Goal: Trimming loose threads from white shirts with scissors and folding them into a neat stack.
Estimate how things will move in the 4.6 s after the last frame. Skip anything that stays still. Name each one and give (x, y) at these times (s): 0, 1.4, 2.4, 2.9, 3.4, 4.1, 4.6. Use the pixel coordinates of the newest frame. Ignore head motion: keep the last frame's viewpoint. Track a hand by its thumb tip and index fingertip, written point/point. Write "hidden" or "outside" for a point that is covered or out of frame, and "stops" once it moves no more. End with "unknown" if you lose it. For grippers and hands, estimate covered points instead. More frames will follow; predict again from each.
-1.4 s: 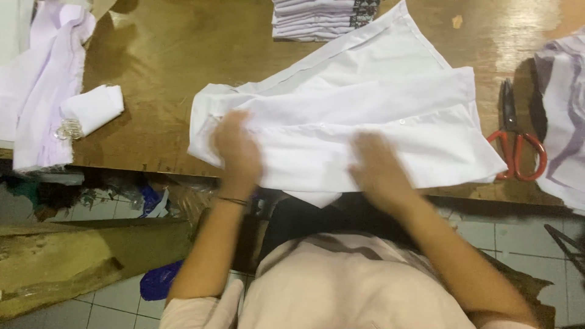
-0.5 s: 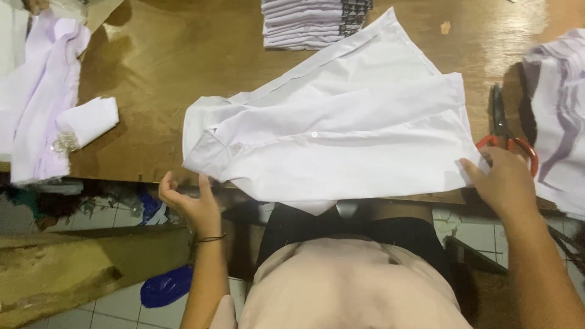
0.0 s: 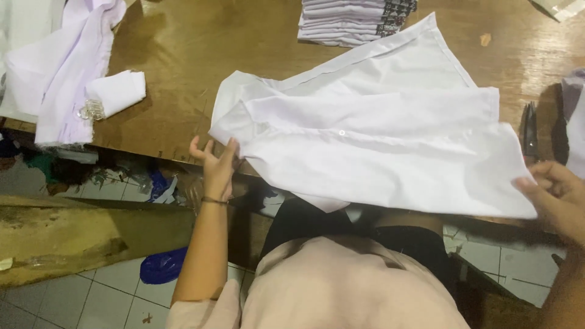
white shirt with badge and flag patch: (366, 135) (348, 141) (377, 161) (373, 160) (363, 161) (364, 156) (363, 156)
left hand: (233, 139)/(202, 136) (236, 87)/(223, 80) (231, 134)/(249, 137) (289, 158)/(297, 141) (300, 172)/(290, 144) (302, 170)/(289, 142) (289, 168)/(288, 148)
right hand: (517, 178)/(523, 179) (433, 38)/(441, 26) (513, 171)/(518, 177) (389, 165)/(396, 133) (452, 128)/(453, 128) (444, 109)/(471, 74) (334, 157)/(332, 145)

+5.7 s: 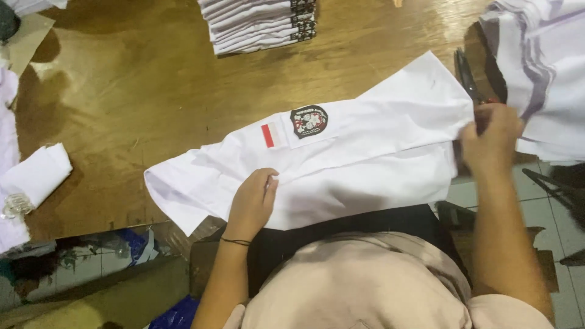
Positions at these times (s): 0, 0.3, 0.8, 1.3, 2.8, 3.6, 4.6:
white shirt with badge and flag patch: (322, 157) (320, 156) (322, 158) (318, 157) (304, 162) (301, 166) (317, 161)
red-handled scissors: (473, 90) (476, 96) (405, 146) (311, 213) (276, 203) (273, 203) (326, 181)
left hand: (273, 180)/(276, 175) (274, 180)/(273, 183) (269, 177)/(271, 184) (258, 179)/(260, 187) (206, 192)/(213, 197) (198, 196)/(205, 201) (235, 197)/(246, 197)
right hand: (467, 126)/(473, 112) (476, 122)/(493, 107) (426, 156)/(424, 159) (347, 206)/(332, 236) (304, 226)/(306, 191) (303, 216)/(304, 190) (341, 206)/(341, 180)

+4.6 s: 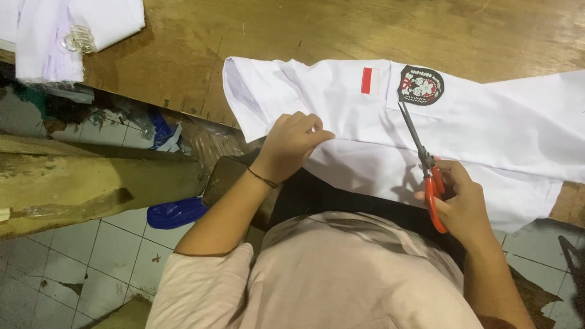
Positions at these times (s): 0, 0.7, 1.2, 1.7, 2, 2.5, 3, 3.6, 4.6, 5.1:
red-handled scissors: (427, 163) (403, 171) (402, 171) (396, 168) (400, 168) (406, 166) (404, 167) (403, 166) (408, 167) (398, 165)
left hand: (313, 133)/(327, 138) (312, 129)/(314, 129) (320, 135)/(317, 141) (305, 120)/(303, 135) (295, 113)/(307, 120) (304, 188)/(299, 188) (314, 144)/(311, 130) (301, 122)/(298, 124) (311, 139)/(313, 133) (309, 130)/(307, 134)
right hand: (415, 194)/(428, 168) (398, 205)/(409, 175) (399, 204)/(409, 174) (399, 200)/(406, 173) (404, 197)/(409, 173) (407, 197)/(413, 170) (406, 198)/(411, 171) (401, 200)/(410, 171) (409, 199)/(415, 173) (401, 195)/(406, 169)

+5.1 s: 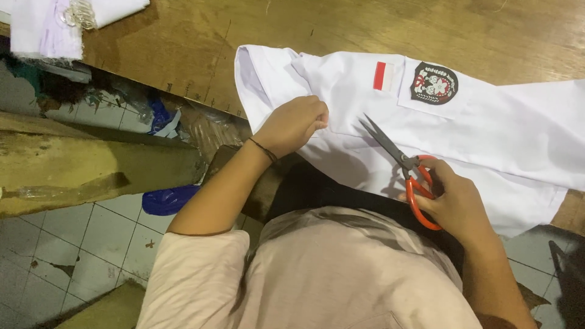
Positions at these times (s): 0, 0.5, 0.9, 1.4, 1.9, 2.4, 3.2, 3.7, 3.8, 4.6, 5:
white shirt with badge and flag patch: (417, 133) (413, 133) (413, 135) (412, 133) (411, 132) (413, 131) (423, 138) (430, 141) (430, 140) (436, 135) (451, 140)
red-handled scissors: (408, 164) (386, 162) (386, 162) (372, 153) (369, 150) (371, 149) (460, 172) (428, 176) (438, 173) (482, 180) (488, 183)
left hand: (319, 123)/(317, 127) (311, 118)/(312, 120) (317, 124)/(315, 128) (313, 121)/(314, 126) (312, 121)/(313, 128) (312, 117)/(314, 123) (338, 137)/(336, 140) (338, 116)/(336, 122) (324, 100)/(322, 112) (388, 134)/(388, 134) (381, 108)/(375, 124)
right hand: (409, 194)/(415, 168) (390, 190)/(404, 166) (389, 189)/(406, 164) (374, 184)/(402, 159) (373, 175)/(397, 150) (386, 172)/(399, 149) (456, 197)/(463, 177) (429, 207)/(442, 182) (439, 204)/(450, 179) (477, 206)/(488, 192) (483, 209)/(492, 195)

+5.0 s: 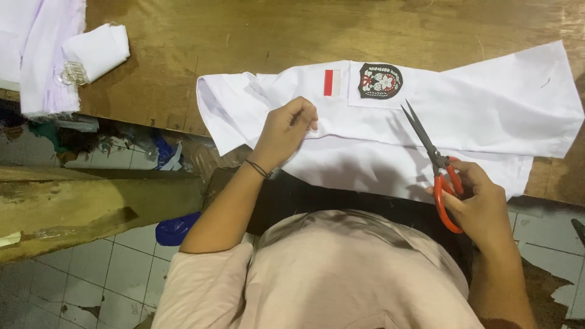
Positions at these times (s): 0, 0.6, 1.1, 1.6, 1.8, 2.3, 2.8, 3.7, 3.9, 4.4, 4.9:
white shirt with badge and flag patch: (379, 126) (384, 129) (382, 127) (388, 127) (388, 126) (387, 125) (391, 125) (387, 125) (389, 127) (394, 126) (399, 128)
red-handled scissors: (438, 162) (463, 164) (485, 188) (463, 186) (462, 183) (458, 182) (442, 180) (426, 179) (428, 182) (417, 169) (433, 173)
left hand: (313, 109)/(314, 123) (362, 131)/(378, 118) (411, 148)/(403, 151) (416, 137)/(411, 144) (415, 140)/(411, 145) (408, 144)/(404, 150) (395, 119)/(400, 123) (395, 121)/(396, 124) (395, 118)/(396, 124) (397, 122)/(395, 127) (394, 108)/(395, 112)
right hand: (437, 187)/(445, 172) (454, 191)/(466, 173) (480, 217)/(487, 197) (463, 211)/(485, 199) (462, 206)/(484, 193) (458, 206)/(481, 202) (445, 209)/(465, 202) (430, 204)/(440, 183) (430, 206)/(442, 186) (424, 197)/(437, 178) (433, 201)/(448, 178)

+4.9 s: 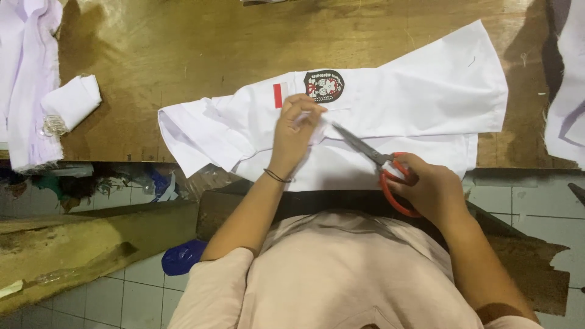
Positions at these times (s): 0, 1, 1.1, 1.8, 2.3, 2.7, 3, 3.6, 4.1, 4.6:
red-handled scissors: (382, 161) (467, 157) (470, 156) (440, 186) (422, 175) (436, 177) (425, 174) (422, 168) (426, 172) (416, 168)
left hand: (321, 109)/(326, 112) (404, 140)/(406, 122) (403, 143)/(399, 128) (392, 98)/(403, 112) (384, 91)/(404, 117) (374, 134)/(403, 126) (368, 142)/(403, 129) (365, 140)/(402, 122) (365, 140)/(402, 121) (362, 144)/(401, 120)
right hand: (386, 187)/(397, 163) (463, 184)/(471, 163) (466, 182)/(476, 167) (439, 215)/(453, 190) (423, 202)/(437, 179) (435, 204)/(452, 182) (429, 201)/(441, 180) (425, 195)/(437, 174) (429, 200)/(443, 176) (425, 194)/(433, 176)

